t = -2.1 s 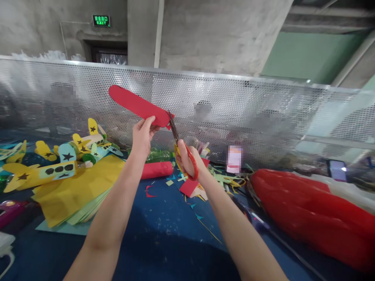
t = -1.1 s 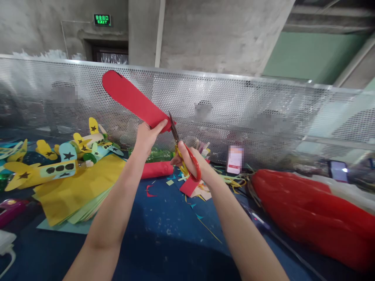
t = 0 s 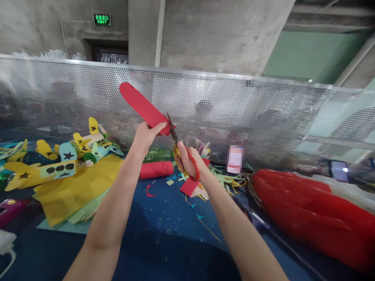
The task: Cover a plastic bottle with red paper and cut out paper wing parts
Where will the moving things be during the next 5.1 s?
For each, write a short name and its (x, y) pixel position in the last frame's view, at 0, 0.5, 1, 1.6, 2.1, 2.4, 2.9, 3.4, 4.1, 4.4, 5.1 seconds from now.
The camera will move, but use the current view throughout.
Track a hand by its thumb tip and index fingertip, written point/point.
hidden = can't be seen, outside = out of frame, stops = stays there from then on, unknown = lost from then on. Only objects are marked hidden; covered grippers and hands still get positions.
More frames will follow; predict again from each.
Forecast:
long rounded red paper wing: (144, 108) (144, 107) (145, 108) (143, 108) (164, 130) (164, 128) (163, 166) (174, 151) (170, 147) stops
scissors with red and yellow handles: (180, 151) (180, 151) (181, 152) (185, 147) (202, 136) (207, 136) (201, 136) (187, 149) (185, 151) stops
left hand: (167, 122)/(164, 123) (165, 123)/(163, 122) (164, 124)/(162, 122) (169, 124)/(166, 123) (163, 117)/(176, 121) (141, 107)/(171, 114) (167, 135)/(170, 134) (172, 128)/(172, 129) (166, 124)/(164, 126) stops
right hand: (177, 141)/(181, 163) (176, 141)/(183, 163) (176, 142)/(184, 162) (180, 137)/(184, 160) (183, 141)/(193, 144) (187, 139)/(196, 141) (186, 142)/(192, 143) (181, 140)/(178, 152) unknown

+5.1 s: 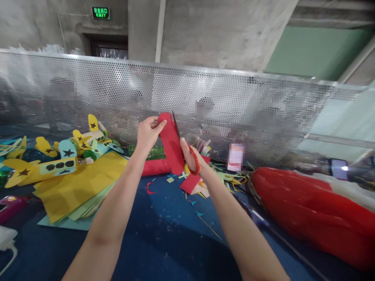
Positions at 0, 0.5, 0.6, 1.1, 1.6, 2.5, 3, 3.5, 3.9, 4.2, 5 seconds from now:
long rounded red paper wing: (171, 144) (171, 144) (171, 143) (170, 143) (169, 143) (166, 143) (178, 180) (169, 194) (171, 191) (171, 192) (174, 193)
scissors with red and yellow handles: (185, 149) (184, 149) (184, 149) (185, 150) (185, 150) (194, 189) (197, 191) stops
left hand: (166, 122)/(165, 122) (166, 121)/(165, 121) (166, 121)/(165, 121) (165, 121)/(165, 121) (165, 121)/(164, 122) (167, 118)/(163, 120) (178, 161)/(178, 163) (167, 181)/(167, 181) (164, 180)/(165, 180) (167, 183)/(168, 182) (169, 184)/(170, 183)
right hand: (178, 137)/(176, 153) (179, 137)/(182, 154) (178, 137)/(182, 153) (178, 136)/(184, 153) (176, 139)/(183, 158) (192, 188)/(198, 191) (182, 199)/(181, 184) (175, 206)/(175, 208) (178, 198)/(180, 204) (178, 199)/(180, 204) (184, 194)/(182, 193)

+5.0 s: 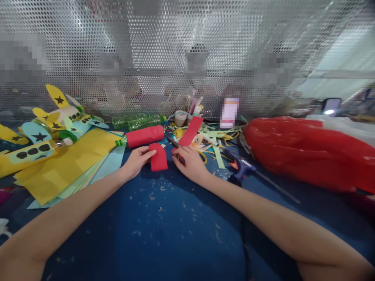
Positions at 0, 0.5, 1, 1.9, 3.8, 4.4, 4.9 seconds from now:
long rounded red paper wing: (158, 157) (147, 156) (180, 122) (182, 128) (170, 141) stops
small yellow paper wing: hidden hidden hidden hidden (175, 112) (172, 111) (158, 155)
small yellow paper wing: hidden hidden hidden hidden (182, 123) (176, 115) (162, 144)
left hand: (157, 150)/(159, 149) (159, 154)/(160, 149) (154, 145)/(156, 148) (158, 148)/(159, 153) (159, 149)/(159, 156) (155, 144)/(159, 151) (159, 150)/(156, 140)
right hand: (174, 157)/(173, 156) (163, 158)/(164, 151) (197, 125)/(193, 120) (195, 147)/(205, 149) (182, 114)/(184, 109) (180, 105)/(180, 103) (165, 142)/(159, 143)

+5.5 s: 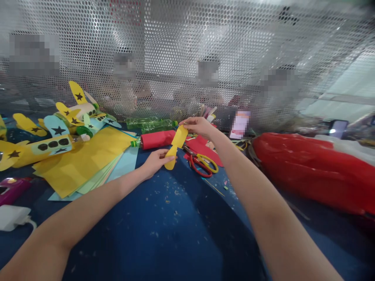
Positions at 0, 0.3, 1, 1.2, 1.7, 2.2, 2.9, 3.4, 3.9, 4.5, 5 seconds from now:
small yellow paper wing: (171, 158) (170, 156) (170, 160) (170, 158) (170, 160) (170, 161) (170, 161) (171, 158) (166, 162) (172, 161) (167, 165)
small yellow paper wing: (180, 137) (185, 150) (180, 161) (180, 160) (186, 163) (188, 167) (190, 159) (186, 166) (185, 165) (185, 165) (188, 173)
left hand: (177, 157)/(175, 154) (176, 157)/(173, 153) (175, 155)/(175, 153) (175, 155)/(175, 153) (173, 155)/(175, 153) (173, 157)/(176, 155) (173, 157)/(170, 149) (170, 156)/(169, 152) (165, 149)/(168, 157) (175, 160)/(172, 151) (173, 158)/(172, 160)
right hand: (181, 127)/(179, 126) (179, 140)/(176, 140) unknown

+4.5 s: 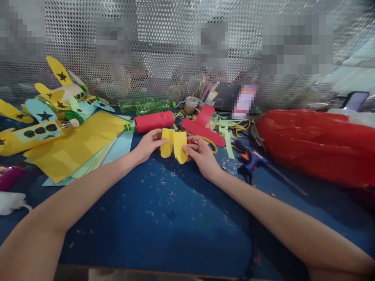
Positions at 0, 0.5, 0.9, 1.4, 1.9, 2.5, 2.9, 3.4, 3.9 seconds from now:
small yellow paper wing: (167, 143) (162, 148) (164, 152) (168, 147) (159, 144) (162, 135) (161, 140) (169, 149) (165, 164)
small yellow paper wing: (180, 147) (184, 154) (187, 155) (188, 159) (179, 166) (177, 162) (190, 163) stops
left hand: (170, 141)/(167, 132) (168, 140)/(167, 142) (172, 146)/(174, 144) (168, 142)/(168, 139) (169, 137)/(162, 137) (160, 135)/(160, 134) (161, 133)/(163, 138) (168, 144)/(168, 146) (161, 147)/(165, 147)
right hand: (183, 146)/(186, 141) (182, 148)/(182, 147) (184, 150)/(183, 150) (183, 152)/(186, 154) (177, 167)/(179, 168) (174, 165)/(173, 158) (188, 144)/(188, 145) (236, 129)/(229, 128) (229, 130)/(226, 131)

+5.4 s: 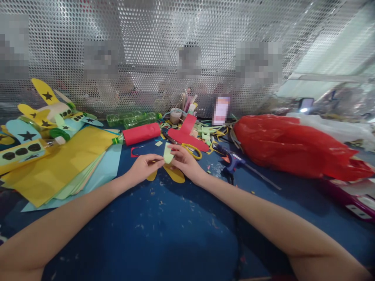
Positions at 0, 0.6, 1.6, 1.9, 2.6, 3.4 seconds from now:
small pale green paper piece: (168, 153) (167, 153) (173, 150) (191, 136) (182, 124) hidden
rectangular red paper strip: (188, 125) (188, 125) (188, 125) (188, 125) (180, 129) (168, 122)
right hand: (168, 161)/(168, 148) (170, 156)/(169, 155) (172, 151)/(175, 153) (191, 135)/(193, 137) (182, 123)/(182, 124) (174, 124)/(173, 123)

